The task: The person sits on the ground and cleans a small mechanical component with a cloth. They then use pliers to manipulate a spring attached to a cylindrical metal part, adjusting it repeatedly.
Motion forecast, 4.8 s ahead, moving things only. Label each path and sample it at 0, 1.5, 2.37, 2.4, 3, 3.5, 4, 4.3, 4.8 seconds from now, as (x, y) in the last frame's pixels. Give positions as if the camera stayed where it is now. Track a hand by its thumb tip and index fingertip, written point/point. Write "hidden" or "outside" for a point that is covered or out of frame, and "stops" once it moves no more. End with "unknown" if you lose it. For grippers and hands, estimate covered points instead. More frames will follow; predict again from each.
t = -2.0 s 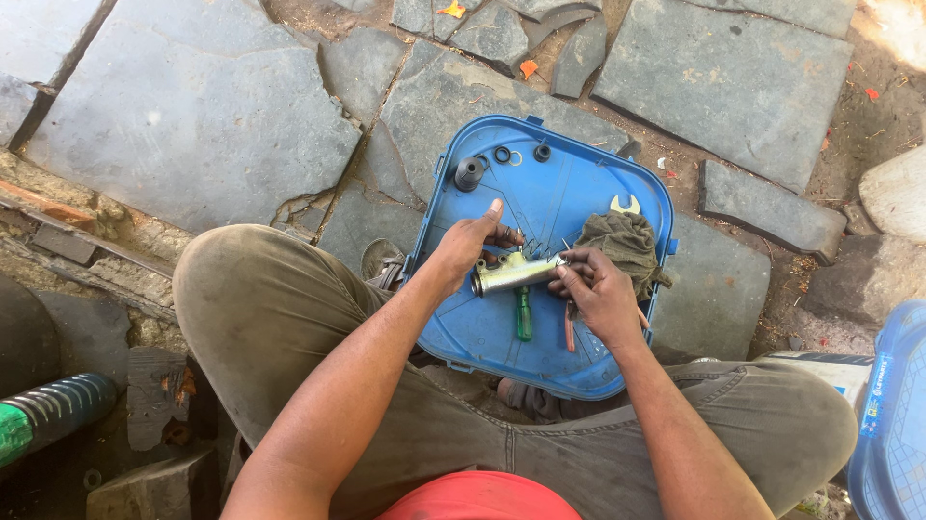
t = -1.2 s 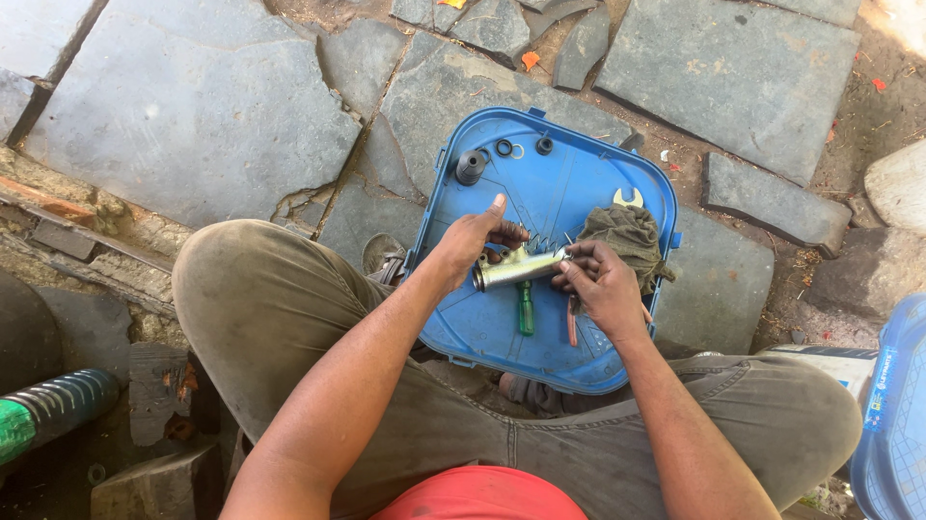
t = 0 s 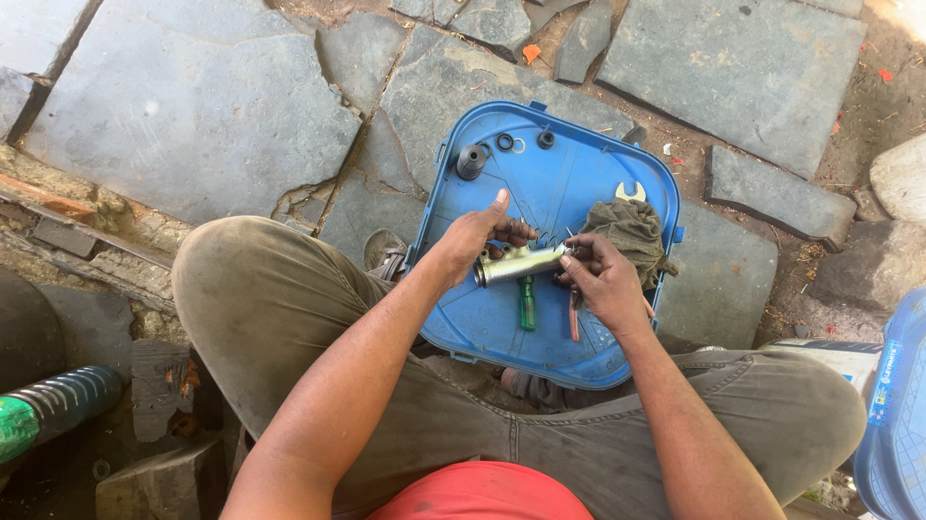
olive green cloth rag: (627, 234) (627, 234) (627, 234) (627, 234) (627, 234) (624, 238) (618, 206) (602, 199) (605, 208)
left hand: (503, 190)/(529, 234) (502, 191)/(528, 235) (502, 192)/(528, 235) (502, 192)/(527, 235) (474, 179)/(502, 203) (490, 193)/(505, 210) (499, 203)/(508, 218) (492, 199)/(500, 213) (493, 199)/(501, 215)
right hand: (566, 260)/(567, 246) (562, 260)/(565, 251) (562, 258)/(564, 255) (562, 259)/(565, 255) (549, 273)/(554, 264) (611, 271)/(642, 222) (622, 234)/(645, 194) (594, 272)/(606, 266) (569, 317)/(584, 302)

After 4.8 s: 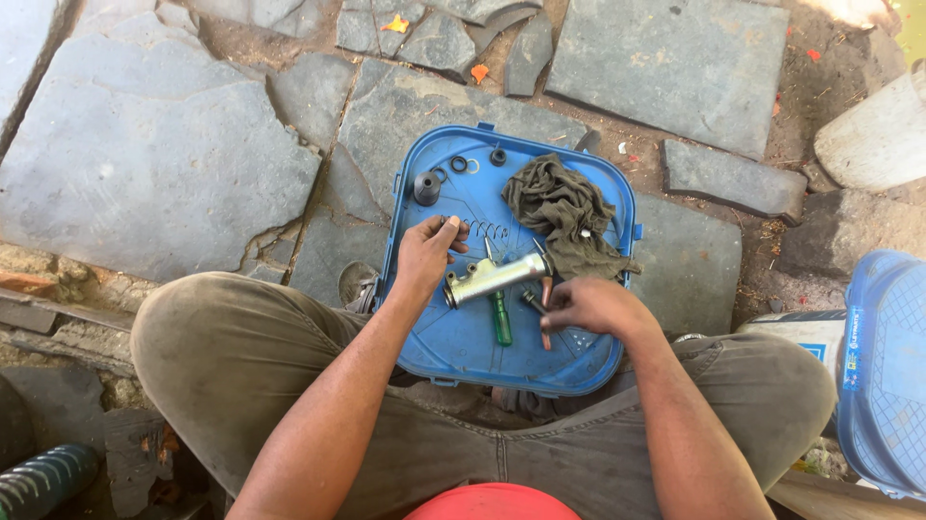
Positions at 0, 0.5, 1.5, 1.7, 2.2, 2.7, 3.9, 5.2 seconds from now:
olive green cloth rag: (564, 212) (558, 204) (626, 208) stops
pink-handled circlip pliers: (548, 280) (548, 280) (579, 272) (574, 287) (504, 275) (501, 279) (489, 277) (596, 227)
left hand: (455, 218)/(465, 232) (457, 221)/(467, 235) (440, 221)/(449, 234) (440, 220)/(448, 232) (452, 221)/(465, 230) (498, 241)/(503, 238) (482, 229)/(488, 217) (477, 207)/(507, 234)
right hand: (547, 322)/(560, 306) (589, 249)/(592, 234) (576, 271)/(588, 274) (589, 297)/(582, 288) (542, 279)/(517, 273) (506, 304)/(522, 248) (508, 317)/(489, 309) (571, 241)/(552, 251)

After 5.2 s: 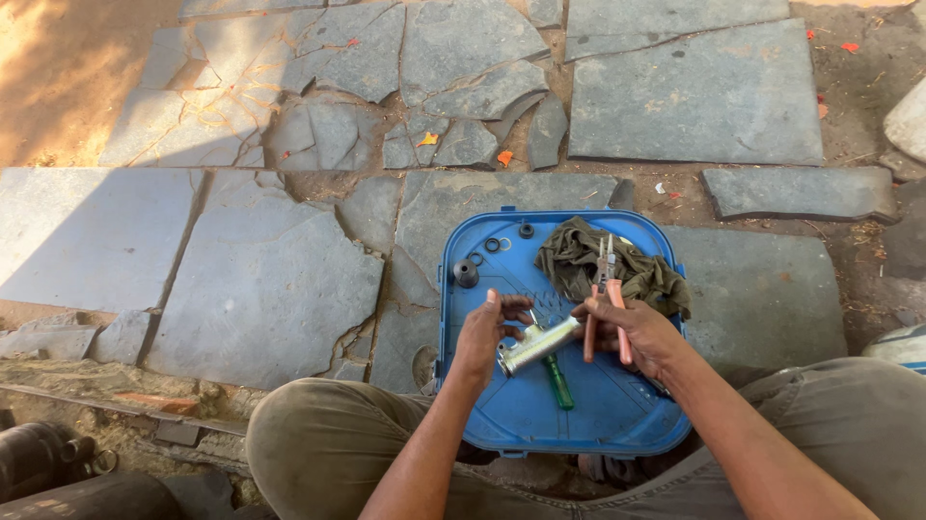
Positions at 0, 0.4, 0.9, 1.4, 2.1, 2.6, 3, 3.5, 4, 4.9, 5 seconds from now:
pink-handled circlip pliers: (608, 286) (601, 291) (609, 287) (606, 281) (555, 335) (553, 330) (555, 325) (556, 321) (557, 324) (589, 303) (588, 302)
small metal circlip: hidden hidden hidden hidden (483, 288) (494, 293) (498, 294) (500, 295) (499, 294) (495, 295) hidden
left hand: (490, 290)/(528, 306) (509, 298)/(545, 319) (502, 297)/(541, 317) (516, 306)/(536, 315) (479, 290)/(491, 293) (490, 294)/(501, 296) (493, 297)/(504, 296) (496, 298)/(505, 297) (495, 298)/(505, 298) (489, 296)/(505, 302) (500, 300)/(519, 311)
right hand: (595, 301)/(582, 312) (589, 301)/(580, 320) (584, 315)/(578, 310) (582, 314)/(577, 308) (551, 365)/(551, 374) (549, 354)/(545, 361) (551, 343)/(552, 355) (548, 348)/(555, 356) (548, 344)/(552, 355) (572, 321)/(562, 329) (579, 311)/(566, 330)

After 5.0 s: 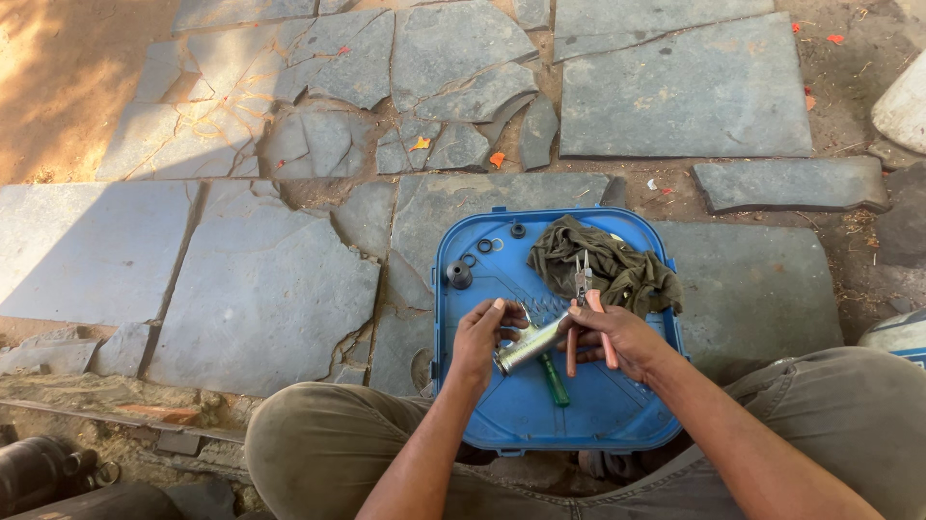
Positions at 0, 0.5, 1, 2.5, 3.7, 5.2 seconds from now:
small metal circlip: hidden hidden hidden (515, 309) (511, 307) (496, 300)
left hand: (498, 299)/(517, 309) (499, 297)/(527, 318) (485, 294)/(521, 315) (508, 308)/(525, 313) (505, 307)/(519, 312) (488, 301)/(502, 298)
right hand: (576, 308)/(565, 328) (571, 310)/(561, 322) (574, 309)/(563, 322) (573, 317)/(567, 313) (580, 304)/(572, 306) (583, 338)/(578, 305)

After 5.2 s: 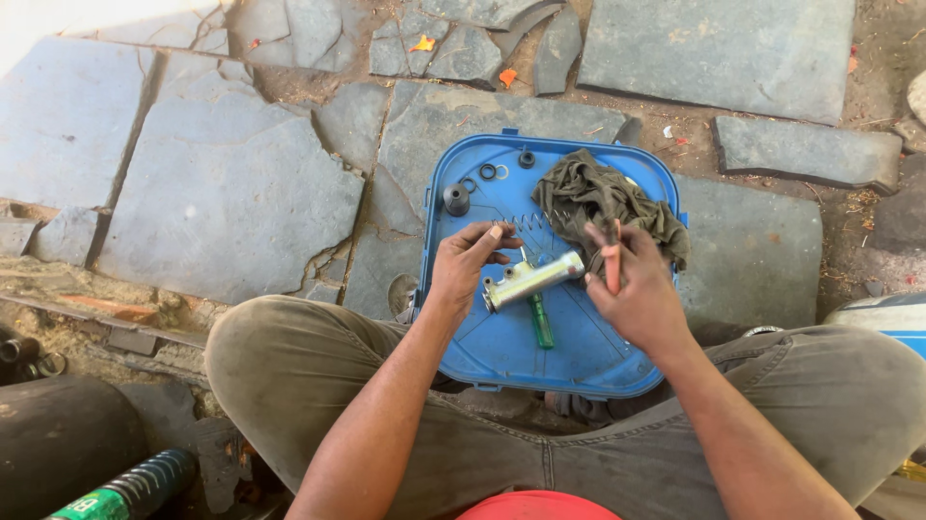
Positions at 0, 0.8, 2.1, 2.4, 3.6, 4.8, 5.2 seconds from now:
pink-handled circlip pliers: (612, 253) (570, 242) (592, 247) (586, 251) (561, 268) stops
small metal circlip: (503, 230) (519, 240) (533, 252) (535, 253) (480, 216) (491, 222) (486, 222)
left hand: (495, 230)/(509, 229) (511, 240)/(522, 243) (524, 253)/(533, 255) (527, 255)/(533, 258) (475, 220)/(488, 224) stops
right hand: (592, 280)/(592, 245) (572, 278)/(570, 251) (574, 265)/(570, 278) (570, 266)/(566, 278) (578, 280)/(586, 313) (561, 284)/(569, 306) (565, 292)/(556, 304)

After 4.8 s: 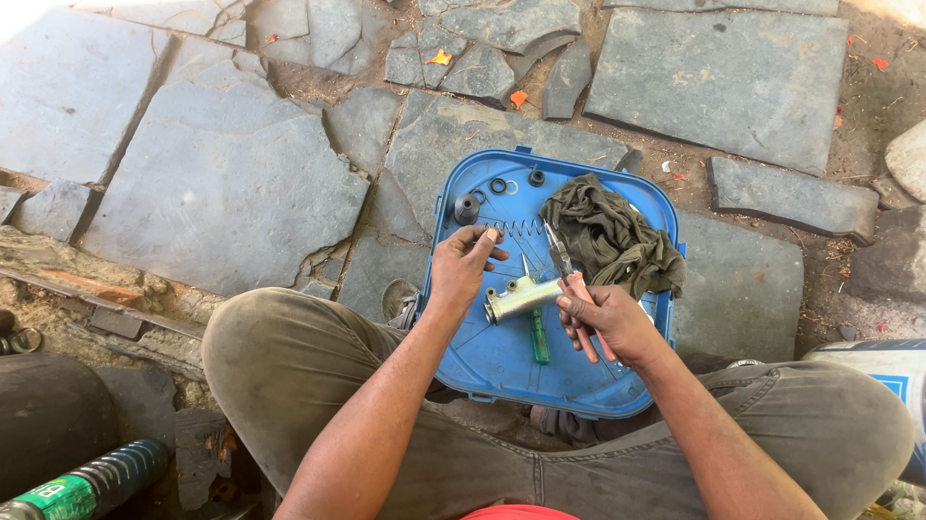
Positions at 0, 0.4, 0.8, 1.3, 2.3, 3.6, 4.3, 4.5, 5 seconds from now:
pink-handled circlip pliers: (570, 280) (565, 283) (560, 289) (556, 296) (569, 283) stops
small metal circlip: (498, 231) (493, 230) (491, 232) (488, 229) (510, 240) stops
left hand: (491, 232)/(499, 236) (488, 230)/(498, 234) (488, 233)/(498, 237) (485, 232)/(495, 236) (505, 242)/(510, 244) (509, 245)/(508, 251) (506, 238)/(514, 241) stops
right hand: (562, 298)/(566, 320) (567, 306)/(555, 317) (566, 309)/(545, 315) (568, 316)/(567, 336) (564, 301)/(563, 320) (557, 306)/(566, 321) (577, 304)/(568, 320) (577, 303)/(570, 322) (574, 296)/(560, 309)

